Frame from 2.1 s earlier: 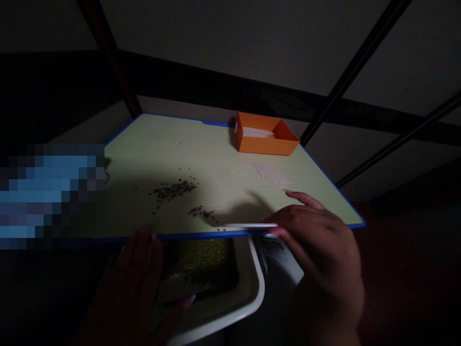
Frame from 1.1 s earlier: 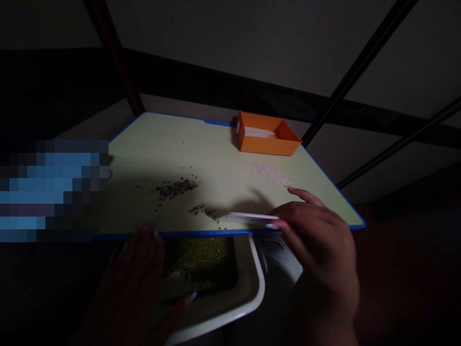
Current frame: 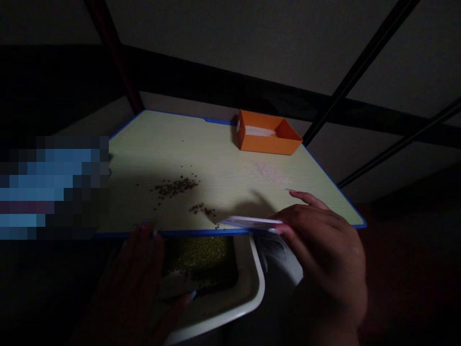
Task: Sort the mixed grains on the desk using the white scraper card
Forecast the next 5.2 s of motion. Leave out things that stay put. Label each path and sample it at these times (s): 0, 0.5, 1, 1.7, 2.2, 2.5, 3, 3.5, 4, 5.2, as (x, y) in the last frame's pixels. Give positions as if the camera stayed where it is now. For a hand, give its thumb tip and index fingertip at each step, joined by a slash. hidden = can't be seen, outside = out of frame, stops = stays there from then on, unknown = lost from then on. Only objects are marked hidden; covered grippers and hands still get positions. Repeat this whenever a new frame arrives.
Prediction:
white scraper card: (252, 222) (252, 227) (227, 234) (268, 197) (255, 200) (256, 204) (254, 218) (248, 212) (244, 212) (234, 212)
right hand: (276, 227)/(275, 236) (275, 233)/(275, 242) (260, 252)/(246, 249) (288, 212)/(287, 212) (274, 211)/(271, 211) (272, 214)/(270, 216) (270, 229)/(271, 233) (264, 225)/(264, 226) (260, 224)/(260, 226) (251, 223)/(250, 228)

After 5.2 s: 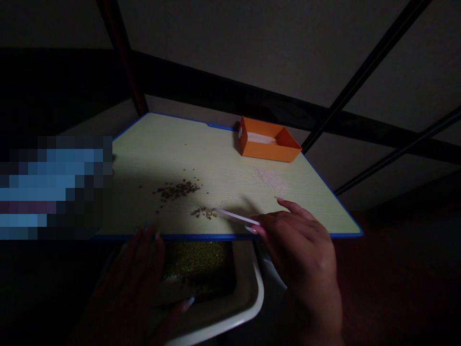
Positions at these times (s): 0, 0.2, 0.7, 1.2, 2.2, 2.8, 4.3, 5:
white scraper card: (238, 217) (240, 217) (243, 222) (242, 220) (235, 206) (244, 219) (240, 220) (226, 234)
right hand: (255, 229)/(254, 233) (256, 228)/(255, 234) (260, 233)/(258, 237) (257, 231)/(257, 237) (251, 215)/(251, 217) (258, 228)/(260, 234) (255, 230)/(256, 237) (245, 242)/(246, 248)

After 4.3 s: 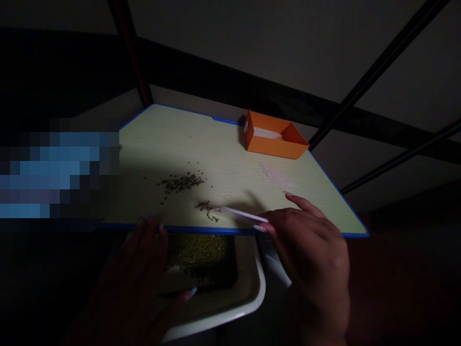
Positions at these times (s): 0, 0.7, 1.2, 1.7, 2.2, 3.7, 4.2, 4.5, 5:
white scraper card: (244, 214) (229, 227) (223, 229) (222, 231) (225, 233) (252, 187) (240, 179) (264, 172) (226, 186)
right hand: (259, 225)/(260, 231) (249, 236)/(250, 242) (242, 235)/(240, 237) (245, 235)/(241, 243) (245, 240)/(245, 239) (266, 203)/(261, 196) (248, 195)/(245, 195) (277, 178)/(273, 177) (245, 190)/(239, 192)

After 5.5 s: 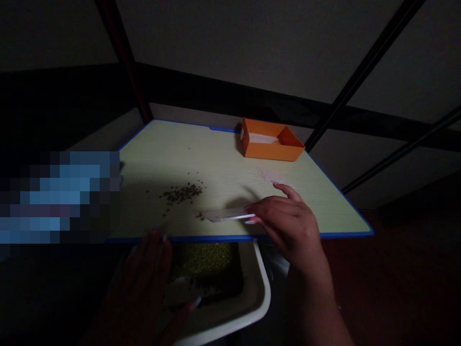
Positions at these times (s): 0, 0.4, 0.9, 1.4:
white scraper card: (229, 214) (240, 221) (222, 225) (239, 216)
right hand: (252, 216)/(248, 219) (268, 223)/(263, 226) (252, 229)/(243, 231) (266, 217)/(259, 222)

